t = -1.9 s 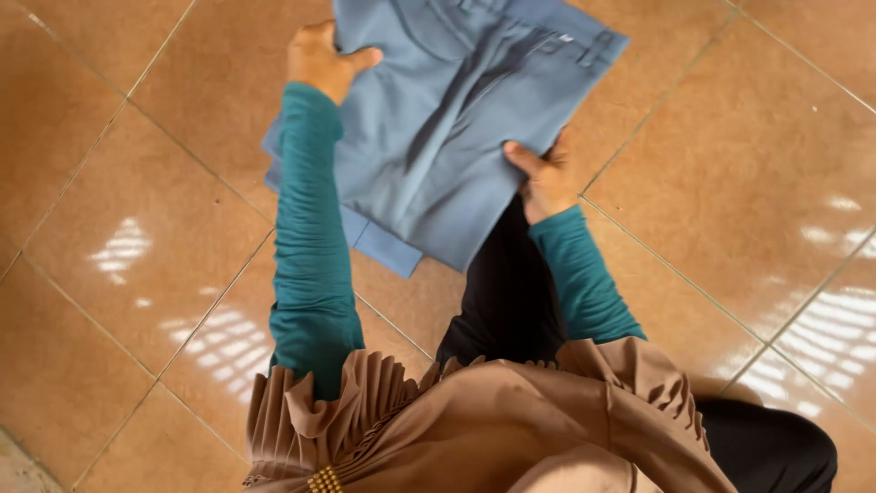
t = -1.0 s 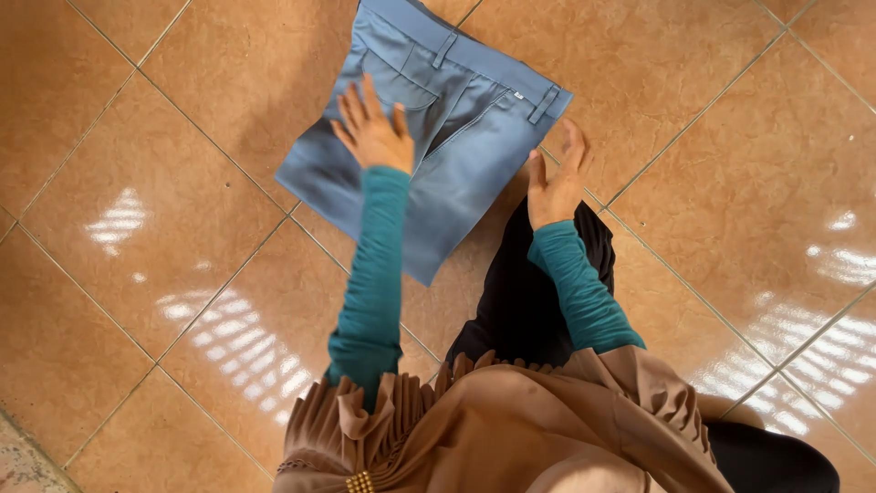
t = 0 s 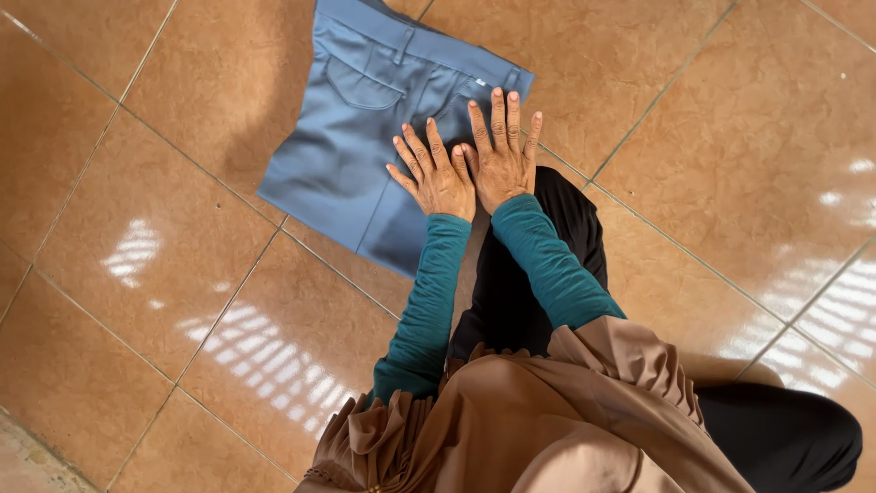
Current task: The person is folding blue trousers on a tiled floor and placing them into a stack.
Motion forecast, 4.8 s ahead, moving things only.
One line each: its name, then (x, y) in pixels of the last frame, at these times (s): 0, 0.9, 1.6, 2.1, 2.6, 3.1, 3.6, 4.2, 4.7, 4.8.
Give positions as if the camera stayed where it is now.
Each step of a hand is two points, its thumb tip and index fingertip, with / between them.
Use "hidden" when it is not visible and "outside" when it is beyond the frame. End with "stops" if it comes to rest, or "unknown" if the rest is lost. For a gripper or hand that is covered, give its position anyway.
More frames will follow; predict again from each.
left hand: (456, 147)/(428, 121) (515, 158)/(493, 127) (617, 197)/(613, 161) (692, 250)/(696, 216) (717, 279)/(727, 246) (797, 344)/(822, 316) (833, 406)/(868, 386) outside outside outside/(763, 481)
right hand: (462, 144)/(471, 101) (520, 155)/(542, 116) (618, 196)/(657, 169) (697, 254)/(736, 239) (719, 281)/(762, 271) (804, 351)/(855, 357) (830, 407)/outside outside outside outside

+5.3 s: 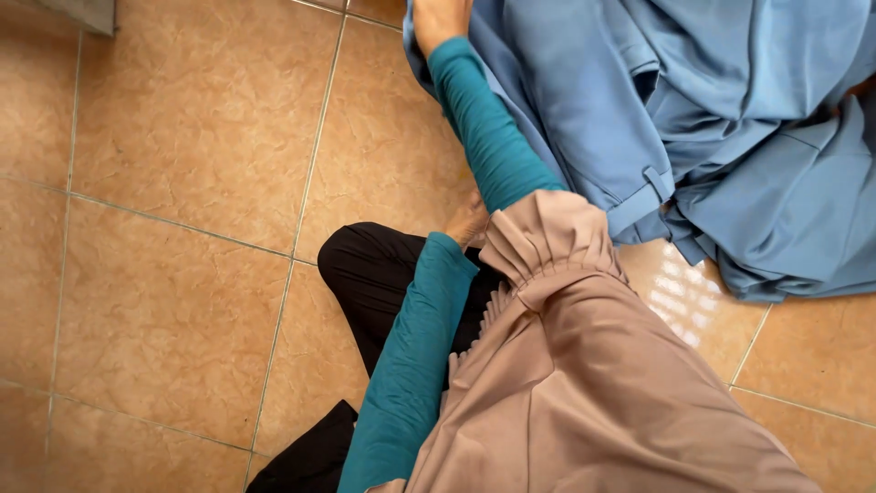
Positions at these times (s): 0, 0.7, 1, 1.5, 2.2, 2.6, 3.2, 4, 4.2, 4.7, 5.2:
blue trousers with red inner label: (575, 89) (516, 114) (497, 108) (420, 98) (351, 101) (290, 121) (337, 107) (287, 229) (252, 281) (235, 318) (208, 354)
left hand: (493, 204)/(481, 189) (512, 202)/(494, 189) (419, 174)/(401, 163) (363, 216)/(302, 175) (337, 240)/(322, 230) (307, 235)/(288, 227) (292, 236)/(289, 241) (227, 395)/(222, 404) (210, 451)/(213, 458) (218, 407)/(247, 399) (196, 453)/(219, 448)
right hand: (434, 33)/outside (525, 52)/(503, 29) (562, 146)/(517, 121) (438, 200)/(408, 159) (333, 185)/(327, 181) (202, 134)/(204, 127) (317, 247)/(295, 239) (296, 298)/(289, 308) (285, 312)/(283, 318) (292, 359)/(280, 355) (276, 312)/(288, 309)

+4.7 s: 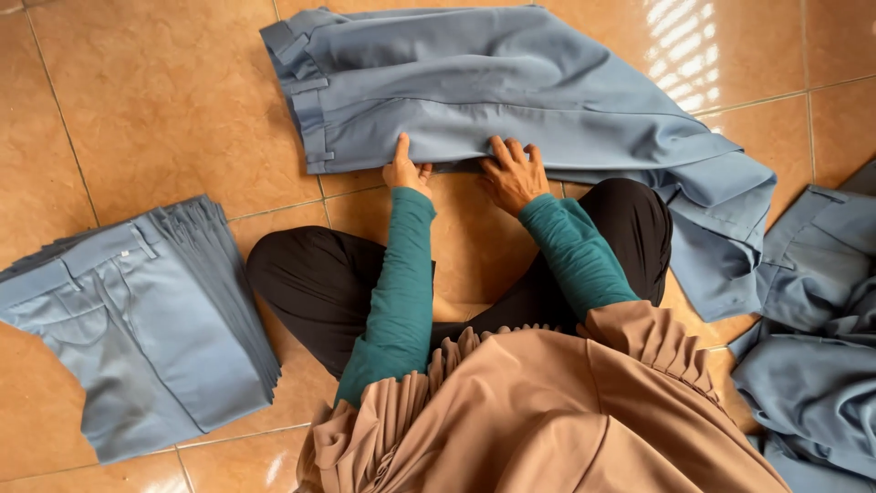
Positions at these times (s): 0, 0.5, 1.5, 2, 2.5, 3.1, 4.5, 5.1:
blue trousers with red inner label: (513, 103) (465, 93) (441, 98) (423, 97) (418, 76) (374, 106) (374, 100) (372, 108)
left hand: (404, 128)/(398, 150) (334, 129)/(328, 147) (395, 84)/(408, 106) (445, 83)/(461, 103) (344, 71)/(376, 52) (319, 139)/(331, 140) (384, 116)/(403, 125) (379, 113)/(396, 120)
right hand: (481, 176)/(487, 163) (539, 141)/(549, 150) (532, 150)/(547, 151) (523, 155)/(531, 158) (533, 165)/(544, 150) (503, 163)/(490, 158) (549, 155)/(528, 137) (443, 163)/(455, 155)

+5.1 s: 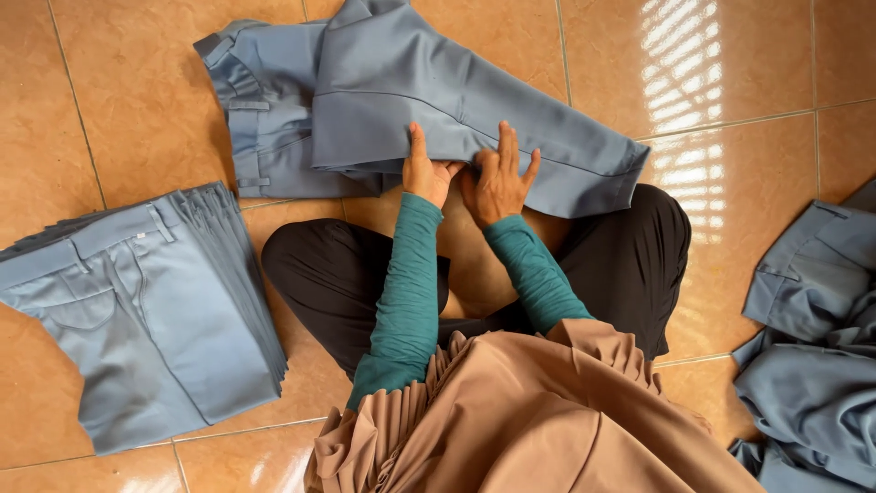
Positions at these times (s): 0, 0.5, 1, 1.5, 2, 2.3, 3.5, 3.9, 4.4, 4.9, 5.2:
blue trousers with red inner label: (404, 110) (402, 102) (390, 93) (401, 88) (394, 100) (394, 99) (393, 93) (386, 102) (381, 105) (416, 109) (419, 107)
left hand: (412, 115)/(424, 123) (412, 114)/(429, 122) (418, 68)/(439, 79) (344, 113)/(337, 122) (378, 174)/(342, 172) (481, 185)/(482, 168) (344, 121)/(350, 123) (336, 141)/(335, 145) (329, 145)/(327, 149) (402, 162)/(405, 177) (478, 122)/(482, 119)
right hand: (468, 168)/(482, 160) (494, 154)/(503, 141) (580, 127)/(583, 113) (586, 149)/(569, 144) (565, 151)/(597, 137) (563, 149)/(584, 147) (552, 129)/(557, 122) (559, 146)/(561, 143) (543, 163)/(566, 157) (612, 139)/(626, 131) (599, 103)/(619, 67)

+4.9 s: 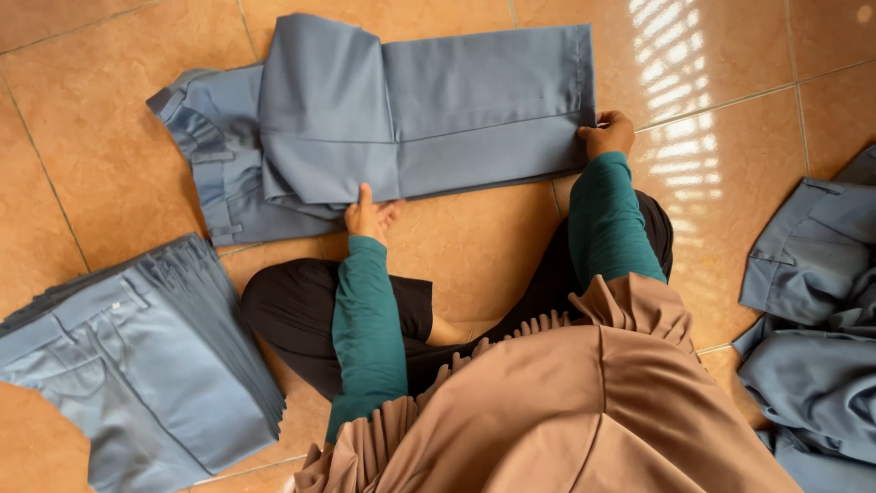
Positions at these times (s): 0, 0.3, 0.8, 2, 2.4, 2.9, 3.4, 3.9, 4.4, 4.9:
blue trousers with red inner label: (376, 126) (379, 123) (379, 123) (422, 118) (525, 103) (448, 121) (434, 126) (444, 125) stops
left hand: (367, 182)/(374, 195) (434, 135)/(439, 131) (468, 106)/(456, 74) (490, 130)/(468, 101) (641, 134)/(624, 102) (505, 87)/(514, 130) (469, 121)/(450, 99) (520, 125)/(507, 93) (515, 136)/(512, 101) (482, 172)/(487, 154)
right hand: (579, 130)/(593, 121) (557, 99)/(571, 61) (706, 65)/(755, 50) (667, 71)/(676, 38) outside (508, 106)/(520, 46) (531, 114)/(528, 93) (563, 83)/(576, 56) (518, 113)/(518, 85) (546, 125)/(550, 97)

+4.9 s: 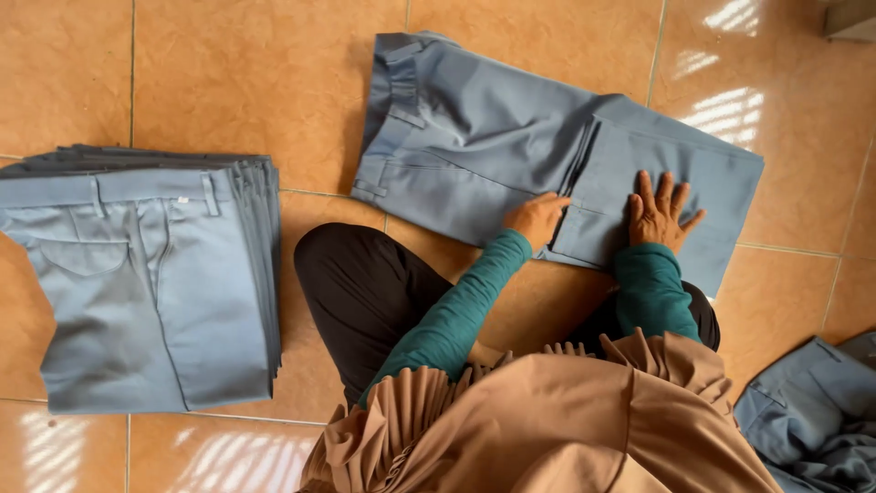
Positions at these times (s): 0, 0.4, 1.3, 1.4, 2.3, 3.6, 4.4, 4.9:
blue trousers with red inner label: (554, 167) (532, 149) (523, 150) (523, 149) (529, 150) (533, 154) (533, 154) (513, 151)
left hand: (553, 210)/(564, 195) (406, 92)/(363, 97) (353, 105)/(336, 85) (355, 106)/(328, 94) (523, 159)/(532, 151) (583, 187)/(591, 156) (573, 178)/(574, 146) (549, 213)/(548, 179)
right hand: (630, 193)/(643, 170) (550, 168)/(559, 145) (486, 177)/(497, 149) (490, 173)/(502, 144) (534, 179)/(557, 161) (604, 171)/(619, 147) (699, 174)/(725, 166) (668, 225)/(679, 225)

